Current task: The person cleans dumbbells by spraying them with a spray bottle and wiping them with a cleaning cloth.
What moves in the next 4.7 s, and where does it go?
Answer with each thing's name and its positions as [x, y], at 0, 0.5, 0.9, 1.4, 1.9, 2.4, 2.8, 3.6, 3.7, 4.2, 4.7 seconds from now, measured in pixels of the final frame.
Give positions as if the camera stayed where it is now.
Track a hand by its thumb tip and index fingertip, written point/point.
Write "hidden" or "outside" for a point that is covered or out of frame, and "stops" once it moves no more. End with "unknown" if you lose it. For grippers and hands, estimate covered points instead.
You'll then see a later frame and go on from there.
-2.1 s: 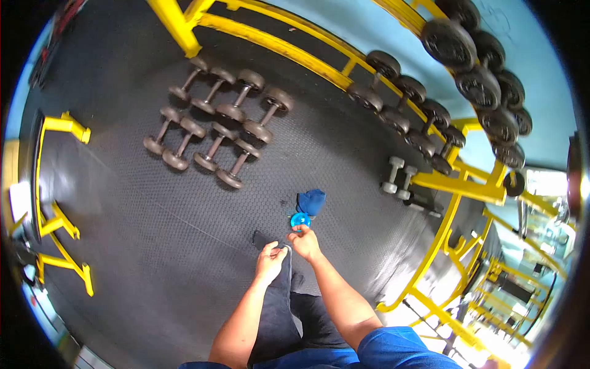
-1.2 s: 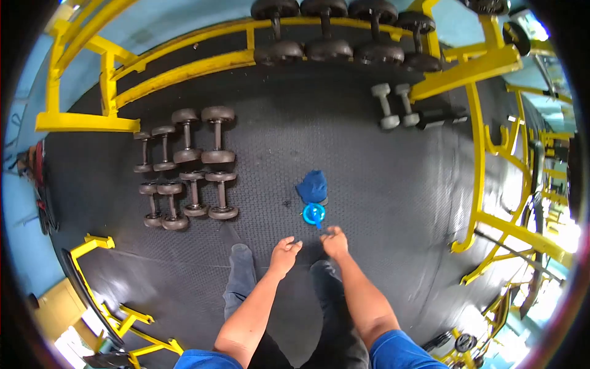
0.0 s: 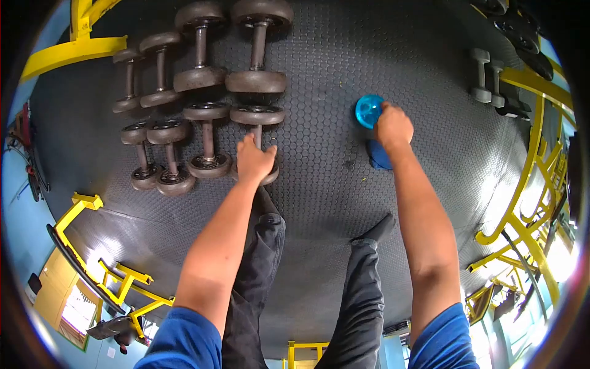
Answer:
blue spray bottle: [371, 112] [370, 108] [370, 108] [370, 108] [370, 108] [370, 108] [369, 109] [382, 179] [385, 187] [399, 200] [364, 217]
dark round-plate dumbbell: [257, 141] [257, 141] [258, 140] [265, 149] [315, 148] [303, 161] [318, 165] stops
left hand: [272, 147]/[250, 134] [264, 153]/[247, 140] [260, 146]/[242, 134] [278, 137]/[269, 132] [325, 155]/[316, 134] [309, 172]/[301, 159] [310, 171]/[291, 155] [311, 174]/[289, 157] [313, 176]/[292, 158] [313, 178]/[291, 163] [297, 178]/[285, 160]
right hand: [384, 116]/[383, 105] [343, 183]/[360, 161] [276, 259]/[283, 242] [310, 240]/[317, 227] [325, 233]/[330, 219] [370, 207]/[379, 191] [376, 124]/[387, 112] [385, 205]/[396, 195] [390, 213]/[402, 208] [435, 227]/[431, 216] [345, 233]/[343, 216]

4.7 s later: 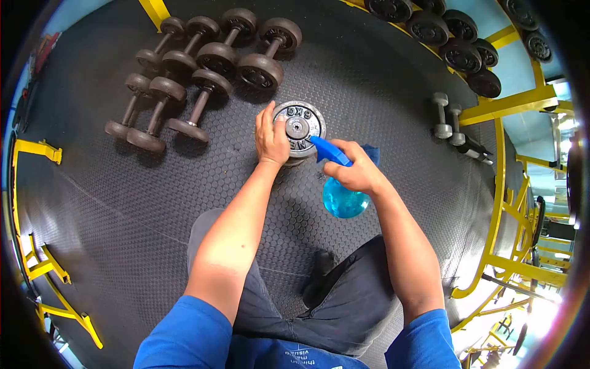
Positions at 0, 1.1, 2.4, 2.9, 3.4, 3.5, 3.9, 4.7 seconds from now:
blue spray bottle: [343, 187] [347, 175] [353, 126] stops
blue and grey cleaning cloth: [371, 155] [371, 155] [358, 162] [286, 105] [277, 124] [292, 142] [282, 136] [313, 109]
dark round-plate dumbbell: [297, 132] [296, 131] [309, 122] [288, 112] [300, 122] [295, 126] stops
left hand: [281, 118]/[273, 103] [267, 113]/[273, 107] [317, 129]/[295, 96] [277, 103]/[257, 86] [286, 72]/[288, 70] [296, 71]/[299, 78] [292, 81]/[295, 91] [287, 83]/[290, 81]
right hand: [326, 170]/[323, 157] [327, 152]/[327, 142] [352, 178]/[366, 158] [278, 127]/[282, 102] [268, 141]/[269, 123] [296, 156]/[295, 139] [279, 156]/[279, 140] [304, 121]/[311, 109]

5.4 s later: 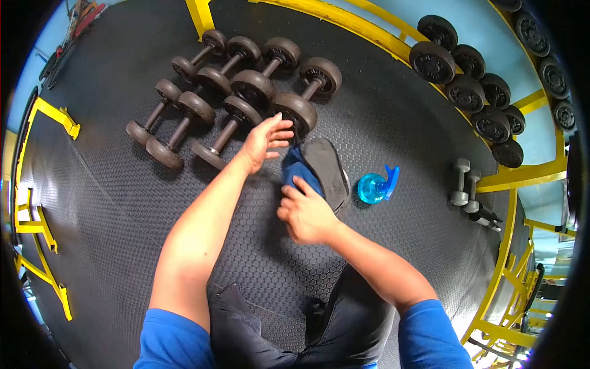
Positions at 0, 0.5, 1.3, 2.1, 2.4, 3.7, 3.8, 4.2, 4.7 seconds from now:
blue and grey cleaning cloth: [312, 173] [321, 161] [328, 234] [304, 194] [304, 198] [326, 187] [312, 195] [320, 225] [317, 186]
dark round-plate dumbbell: [309, 171] [311, 189] [294, 208] [293, 215] [295, 219] [308, 219] [304, 219] [304, 212] [301, 213]
left hand: [278, 114]/[292, 125] [310, 132]/[306, 132] [273, 178]/[264, 193] [271, 190]/[267, 197] [275, 201]/[270, 202] [308, 186]/[293, 192] [307, 186]/[292, 193] [299, 183]/[287, 191] [295, 187]/[284, 194]
right hand: [289, 226]/[291, 217] [331, 175]/[332, 169] [324, 221]/[317, 210] [289, 227]/[277, 214] [284, 238]/[268, 228] [337, 191]/[335, 173] [320, 203]/[312, 185] [300, 230]/[310, 220] [324, 193]/[320, 187]

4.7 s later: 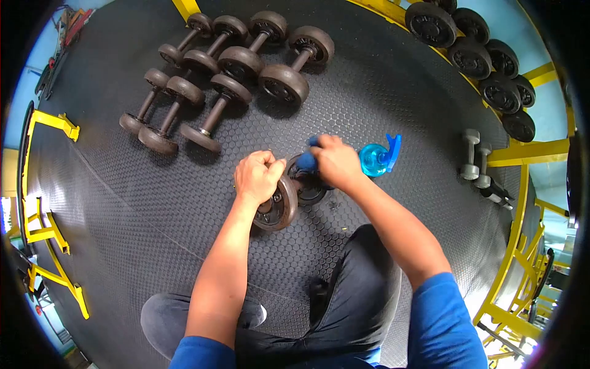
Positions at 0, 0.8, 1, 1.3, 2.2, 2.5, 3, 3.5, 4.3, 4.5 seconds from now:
blue and grey cleaning cloth: [310, 159] [321, 207] [306, 194] [299, 204] [299, 204] [295, 172] [240, 156] [258, 167] [266, 157] [237, 167]
dark round-plate dumbbell: [290, 189] [280, 190] [268, 192] [262, 203] [288, 190] [294, 178] [268, 153] [267, 155] [288, 161] [284, 161]
left hand: [282, 161]/[272, 170] [257, 168]/[253, 175] [227, 175]/[232, 171] [228, 191]/[229, 187] [280, 191]/[282, 181] [262, 159]/[279, 156] [230, 148]/[249, 148] [231, 148]/[241, 147] [271, 177]/[250, 143] [250, 181]/[228, 155]
right hand: [317, 166]/[314, 160] [317, 197]/[335, 180] [297, 190]/[308, 169] [293, 201]/[299, 186] [306, 177]/[305, 177] [295, 186]/[308, 157] [246, 158]/[243, 149] [269, 175]/[261, 154] [378, 181]/[399, 165] [373, 157]/[387, 147]

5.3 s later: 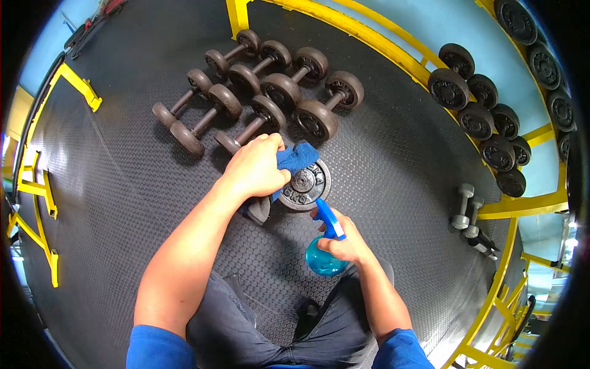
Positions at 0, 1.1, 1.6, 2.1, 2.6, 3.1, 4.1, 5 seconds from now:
blue spray bottle: [327, 249] [361, 207] stops
blue and grey cleaning cloth: [288, 166] [289, 186] [274, 182] [277, 184] [277, 177] [301, 206] [295, 160] [271, 170]
dark round-plate dumbbell: [302, 183] [299, 180] [298, 179] [299, 180] [298, 177] [303, 178] [295, 182] [288, 186]
left hand: [284, 174]/[276, 152] [287, 148]/[285, 155] [288, 134]/[284, 143] [291, 144]/[287, 157] [293, 135]/[287, 150] [290, 167]/[294, 151] [275, 150]/[280, 145] [296, 123]/[294, 141]
right hand: [320, 245]/[314, 214] [290, 203]/[292, 185] [275, 202]/[271, 187] [280, 204]/[276, 184] [278, 183]/[269, 168] [321, 197]/[326, 198] [297, 155]/[300, 146] [279, 174]/[278, 158]

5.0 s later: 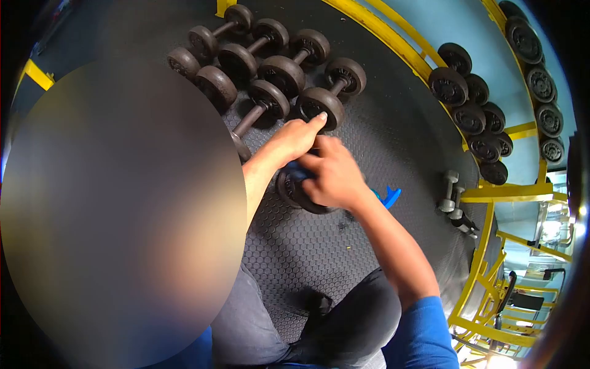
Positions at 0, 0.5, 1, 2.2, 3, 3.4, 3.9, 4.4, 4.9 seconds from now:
blue and grey cleaning cloth: [299, 173] [354, 208] [306, 247] [326, 202] hidden hidden [346, 204] [323, 228] [327, 228]
dark round-plate dumbbell: [306, 186] [321, 182] [329, 182] [336, 182] [334, 176] [335, 185] [333, 183] [332, 182] [338, 193]
left hand: [325, 118]/[312, 136] [333, 164]/[317, 144] [334, 169]/[322, 144] [342, 164]/[318, 151] [348, 150]/[324, 160] [359, 155]/[337, 146] [360, 168]/[330, 145] [346, 199]/[332, 140] [344, 215]/[342, 158]
right hand: [310, 179]/[306, 159] [358, 180]/[351, 186] [321, 222]/[318, 219] [330, 216]/[333, 212] [320, 184]/[320, 177] [338, 159]/[341, 151] [347, 202]/[362, 184] [325, 216]/[336, 205] [334, 216]/[336, 206]

